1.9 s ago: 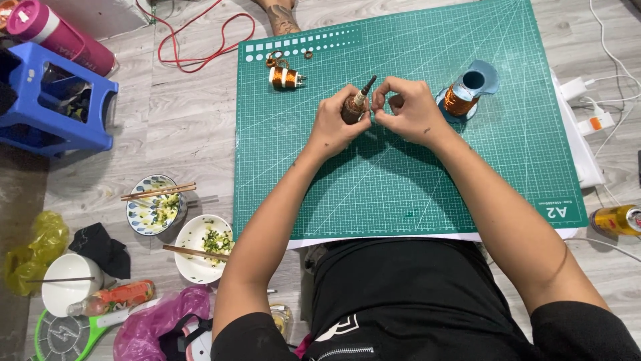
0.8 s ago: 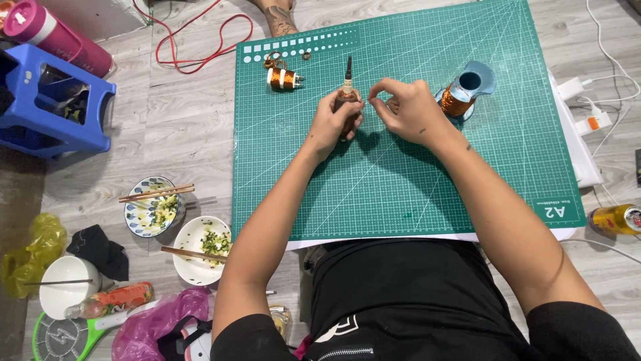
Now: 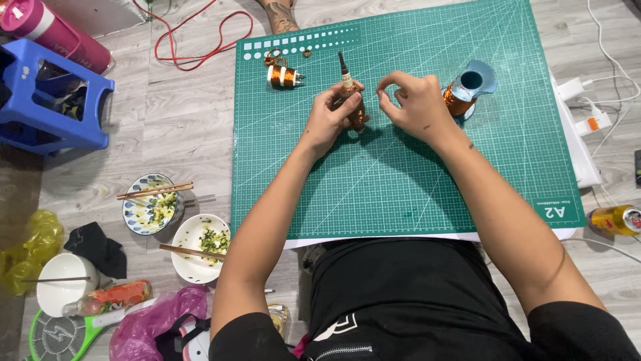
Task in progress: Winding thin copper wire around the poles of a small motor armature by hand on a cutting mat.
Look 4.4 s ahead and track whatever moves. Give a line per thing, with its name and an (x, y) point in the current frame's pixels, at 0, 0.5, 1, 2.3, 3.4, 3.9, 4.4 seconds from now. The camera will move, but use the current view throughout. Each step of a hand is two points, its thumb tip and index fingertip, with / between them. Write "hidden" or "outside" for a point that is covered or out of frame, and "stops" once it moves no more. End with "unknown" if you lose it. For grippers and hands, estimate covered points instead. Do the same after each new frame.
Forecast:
brown copper-wound armature: (353, 102) (368, 111) (376, 119) (363, 110) (369, 120) (362, 119) (353, 82)
blue spool of copper wire: (465, 91) (465, 91) (465, 91) (465, 91) (465, 91) (465, 91) (418, 107)
left hand: (362, 95)/(364, 88) (373, 121)/(372, 96) (372, 136)/(373, 106) (361, 122)/(357, 97) (364, 131)/(372, 107) (366, 133)/(372, 110) (350, 86)/(364, 78)
right hand: (386, 91)/(381, 89) (385, 91)/(378, 89) (387, 94)/(380, 88) (382, 99)/(378, 102) (384, 106)/(383, 108) (374, 100)/(361, 93) (417, 76)/(435, 99)

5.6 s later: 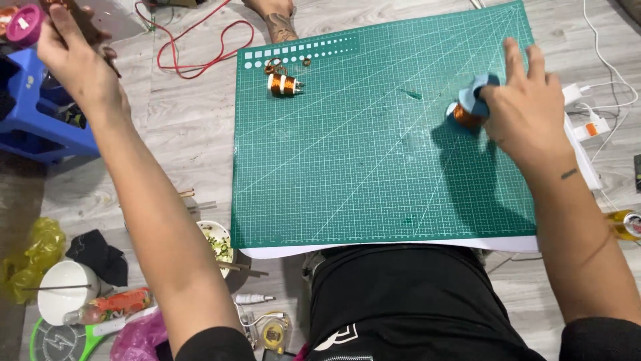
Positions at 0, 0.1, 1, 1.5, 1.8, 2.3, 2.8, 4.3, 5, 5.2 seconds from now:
brown copper-wound armature: (85, 24) (98, 30) (349, 87) (373, 102) (372, 99) (367, 100) (352, 97) (361, 99) (390, 128) (370, 105)
blue spool of copper wire: (473, 104) (475, 96) (486, 96) stops
left hand: (56, 11)/(82, 11) (69, 18)/(88, 9) (344, 85)/(356, 83) (373, 102)/(378, 93) (371, 102)/(375, 91) (378, 107)/(367, 88) (363, 105)/(350, 93) (357, 105)/(356, 84) (385, 131)/(386, 108) (370, 111)/(362, 89)
right hand: (497, 115)/(490, 100) (481, 124)/(492, 99) (430, 78)/(427, 86) (437, 74)/(436, 78) (417, 82)/(411, 71) (388, 117)/(380, 105) (379, 122)/(374, 120) (373, 139)/(365, 137) (382, 118)/(375, 111) (382, 130)/(375, 132)

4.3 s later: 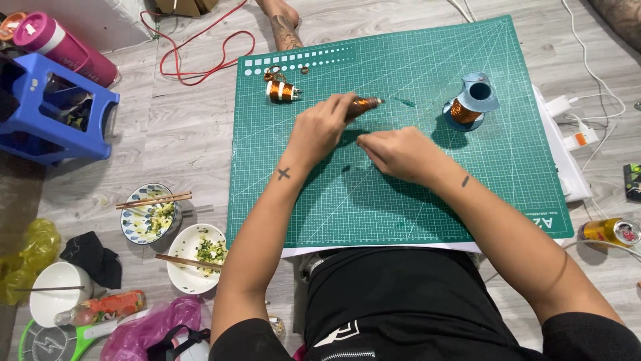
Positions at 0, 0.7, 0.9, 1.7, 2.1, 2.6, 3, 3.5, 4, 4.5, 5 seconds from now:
brown copper-wound armature: (356, 107) (383, 134) (364, 112) (348, 119) (363, 131) (382, 146) (371, 123) (370, 133) (383, 132) (362, 118) (375, 139)
left hand: (352, 113)/(350, 93) (379, 137)/(379, 116) (364, 119)/(356, 98) (346, 132)/(339, 106) (358, 142)/(357, 118) (377, 154)/(381, 134) (364, 132)/(366, 107) (364, 146)/(372, 120) (380, 140)/(386, 112) (355, 130)/(361, 104) (370, 142)/(379, 125)
right hand: (367, 145)/(359, 144) (375, 125)/(369, 118) (376, 136)/(370, 139) (375, 138)/(371, 136) (385, 127)/(379, 124) (395, 110)/(389, 111) (386, 137)/(382, 141) (384, 128)/(378, 130) (387, 124)/(381, 129) (376, 128)/(372, 127) (391, 119)/(381, 119)

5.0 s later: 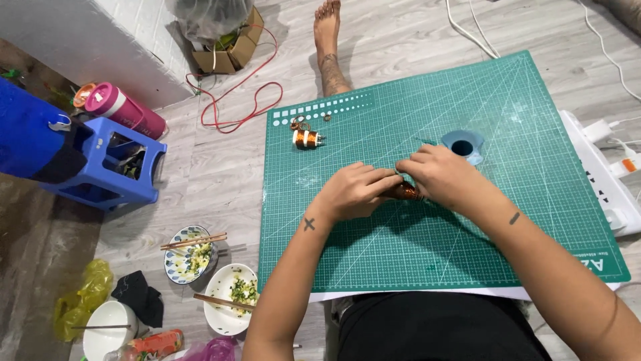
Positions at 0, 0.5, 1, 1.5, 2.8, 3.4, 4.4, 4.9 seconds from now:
brown copper-wound armature: (399, 190) (387, 168) (359, 143) (315, 135) (285, 130) (281, 129) (369, 143) (376, 156)
blue spool of copper wire: (460, 153) (460, 153) (442, 165) (438, 130) (444, 145) (468, 133) (457, 152) (457, 152)
left hand: (393, 192)/(401, 177) (396, 181)/(394, 156) (366, 151)/(371, 144) (321, 137)/(328, 135) (287, 130)/(293, 132) (284, 129)/(289, 130) (376, 156)/(366, 136) (377, 172)/(372, 147)
right hand: (414, 169)/(403, 169) (417, 175)/(419, 173) (435, 165)/(432, 115) (422, 140)/(486, 77) (420, 169)/(434, 125) (456, 147)/(466, 115) (385, 172)/(395, 126) (400, 176)/(393, 173)

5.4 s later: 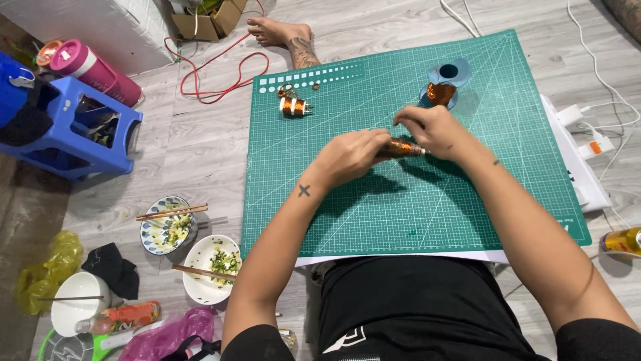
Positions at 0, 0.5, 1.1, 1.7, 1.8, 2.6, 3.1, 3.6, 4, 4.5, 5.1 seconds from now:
brown copper-wound armature: (395, 149) (375, 133) (374, 121) (384, 144) (385, 145) (391, 144) (358, 113) (324, 95) (309, 94) (297, 88) (271, 85)
blue spool of copper wire: (443, 86) (443, 86) (443, 86) (443, 86) (443, 86) (424, 122) (419, 118) (406, 111) (406, 127) (405, 142) (405, 148)
left hand: (392, 151)/(390, 134) (373, 136)/(373, 123) (374, 131)/(370, 106) (370, 151)/(379, 129) (371, 151)/(383, 130) (385, 152)/(390, 129) (361, 125)/(360, 99) (328, 97)/(333, 95) (314, 96)/(322, 97) (303, 88)/(310, 91) (278, 84)/(283, 86)
right hand: (406, 120)/(396, 122) (389, 135)/(389, 141) (392, 139)/(392, 143) (389, 134)/(388, 132) (390, 134)/(390, 132) (411, 110)/(412, 98) (405, 121)/(411, 86) (393, 131)/(400, 107) (387, 148)/(390, 117) (386, 170)/(386, 136) (406, 181)/(383, 130)

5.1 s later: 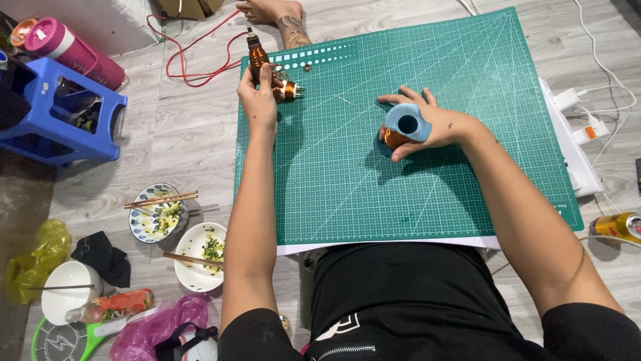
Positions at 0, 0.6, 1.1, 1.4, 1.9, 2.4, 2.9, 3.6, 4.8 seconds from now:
brown copper-wound armature: (259, 64) (227, 67) (213, 77) (205, 82) (206, 85) (218, 76) (216, 79) stops
blue spool of copper wire: (402, 130) (401, 136) (394, 138) (380, 139) (370, 137) (427, 92) (440, 88) (451, 61) (482, 50)
left hand: (267, 63)/(273, 66) (233, 63)/(242, 68) (216, 75)/(224, 76) (204, 77)/(212, 78) (204, 78)/(213, 81) (224, 73)/(232, 76) (219, 74)/(230, 78) (217, 76)/(227, 78) (213, 75)/(222, 75)
right hand: (403, 166)/(379, 113) (403, 176)/(383, 141) (389, 166)/(378, 131) (383, 157)/(376, 119) (358, 158)/(364, 117) (410, 113)/(420, 86) (425, 101)/(440, 75) (431, 76)/(450, 57) (494, 67)/(529, 6)

